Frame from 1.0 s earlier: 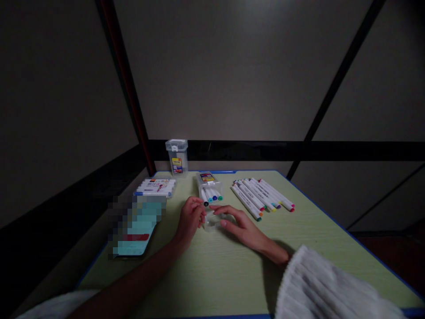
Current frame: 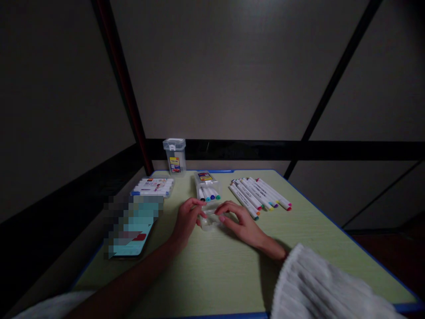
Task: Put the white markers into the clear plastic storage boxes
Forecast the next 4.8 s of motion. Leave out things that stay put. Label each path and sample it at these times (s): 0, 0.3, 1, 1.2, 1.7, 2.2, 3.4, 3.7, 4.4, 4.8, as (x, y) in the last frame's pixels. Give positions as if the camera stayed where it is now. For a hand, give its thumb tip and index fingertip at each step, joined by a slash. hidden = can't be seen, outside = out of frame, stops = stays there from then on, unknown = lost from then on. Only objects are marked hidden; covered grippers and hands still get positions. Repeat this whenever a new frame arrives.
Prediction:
white marker with red end: (247, 194) (247, 194) (247, 194) (247, 194) (248, 194) (248, 175) (215, 204) (214, 203) (211, 201) (206, 206)
left hand: (202, 208)/(204, 206) (203, 208)/(203, 208) (203, 208)/(203, 207) (203, 208)/(203, 208) (203, 208)/(204, 208) (204, 208)/(204, 208) (206, 199)/(206, 201) (203, 198)/(204, 199) (203, 198)/(204, 195) (197, 194)/(195, 202)
right hand: (220, 217)/(217, 219) (228, 206)/(227, 212) (248, 199)/(256, 201) (249, 200)/(256, 201) (253, 197)/(256, 198) (254, 184)/(253, 185) (231, 211)/(232, 208) (230, 211)/(231, 206) (231, 209)/(231, 210) (227, 219)/(226, 205)

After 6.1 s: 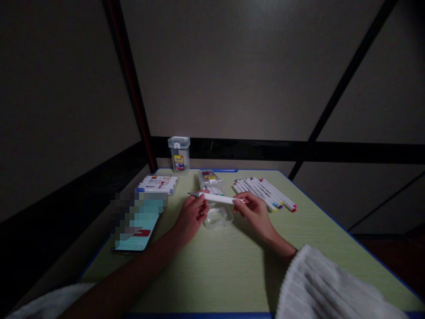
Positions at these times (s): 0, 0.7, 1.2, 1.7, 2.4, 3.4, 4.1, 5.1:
white marker with red end: (217, 198) (219, 200) (240, 202) (235, 202) (227, 197) (222, 195) (219, 192) (216, 188)
left hand: (207, 196)/(208, 194) (206, 194)/(203, 202) (215, 201)/(220, 213) (215, 204)/(218, 210) (218, 207)/(221, 210) (219, 209)/(224, 198) (219, 209)/(220, 196) (219, 208)/(222, 201)
right hand: (235, 201)/(234, 202) (232, 206)/(232, 201) (244, 208)/(244, 201) (239, 208)/(237, 201) (231, 208)/(227, 199) (228, 208)/(221, 195) (230, 209)/(225, 206) (228, 211)/(219, 200)

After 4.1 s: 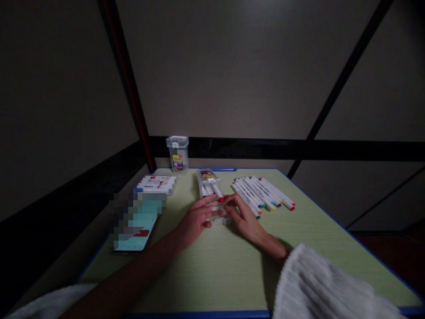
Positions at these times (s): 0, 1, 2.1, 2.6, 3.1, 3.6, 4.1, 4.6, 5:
white marker with yellow end: (259, 194) (259, 194) (259, 194) (259, 194) (258, 192) (254, 183) (222, 197) (221, 203) (221, 202)
left hand: (217, 208)/(219, 195) (217, 208)/(220, 200) (213, 207)/(210, 200) (213, 205)/(211, 200) (213, 204)/(211, 200) (213, 204)/(211, 200) (210, 202)/(208, 201) (208, 201)/(207, 201) (206, 201)/(208, 200)
right hand: (228, 208)/(224, 205) (227, 211)/(217, 199) (261, 192)/(263, 190) (258, 196)/(263, 195) (258, 195)/(263, 195) (257, 188)/(261, 189) (238, 203)/(239, 203) (233, 207)/(234, 208) (234, 207)/(235, 207)

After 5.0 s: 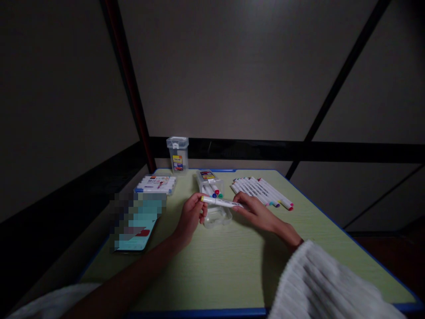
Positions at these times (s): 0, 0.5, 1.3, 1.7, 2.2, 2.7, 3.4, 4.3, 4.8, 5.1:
white marker with yellow end: (222, 202) (223, 201) (219, 195) (224, 196) (223, 197) (222, 196) (222, 195) (223, 194) stops
left hand: (207, 201)/(209, 200) (207, 200)/(207, 198) (194, 192)/(193, 200) (201, 194)/(199, 201) (201, 195)/(204, 198) (202, 196)/(205, 197) (200, 195)/(203, 198) (199, 194)/(203, 199) (204, 195)/(205, 191) (206, 197)/(207, 192)
right hand: (234, 207)/(235, 208) (234, 206)/(236, 207) (244, 189)/(245, 193) (246, 185)/(252, 196) (246, 192)/(247, 193) (246, 193)/(245, 189) (246, 190)/(243, 186) (246, 188)/(242, 186) (247, 186)/(247, 189) (247, 184)/(253, 194)

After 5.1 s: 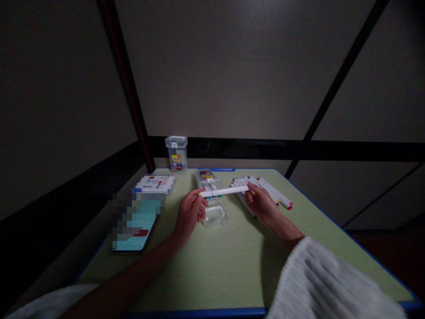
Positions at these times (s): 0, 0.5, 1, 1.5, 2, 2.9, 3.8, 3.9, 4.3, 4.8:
left hand: (205, 196)/(206, 191) (204, 196)/(205, 193) (204, 196)/(205, 196) (203, 194)/(201, 205) (202, 193)/(202, 206) (203, 194)/(205, 199) (207, 197)/(210, 194) (207, 196)/(210, 194) (204, 195)/(205, 200) (201, 193)/(202, 205)
right hand: (247, 183)/(252, 193) (246, 183)/(249, 190) (247, 183)/(250, 190) (246, 185)/(244, 186) (246, 186)/(242, 184) (247, 184)/(245, 187) (247, 183)/(249, 189) (247, 183)/(248, 188) (247, 184)/(247, 188) (251, 183)/(245, 186)

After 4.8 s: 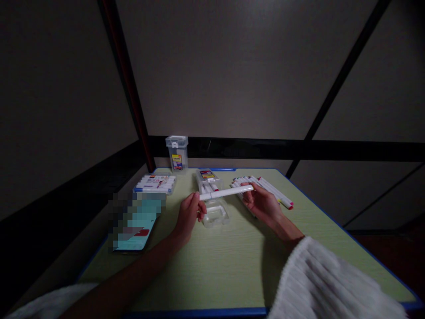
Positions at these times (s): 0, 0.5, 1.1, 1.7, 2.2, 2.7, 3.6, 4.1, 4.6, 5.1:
white marker with yellow end: (226, 192) (232, 193) (234, 188) (230, 192) (219, 197) (216, 199) (211, 189) stops
left hand: (202, 193)/(202, 205) (205, 196)/(206, 204) (204, 196)/(207, 201) (205, 197)/(208, 202) (207, 197)/(208, 202) (207, 197)/(209, 199) (208, 197)/(210, 201) (209, 201)/(206, 205) (209, 203)/(206, 201) (208, 204)/(205, 200)
right hand: (251, 183)/(246, 185) (258, 179)/(256, 187) (259, 182)/(253, 182) (243, 197)/(238, 193) (224, 212)/(221, 206) (221, 210)/(216, 200) (223, 209)/(219, 206) (222, 210)/(232, 222) stops

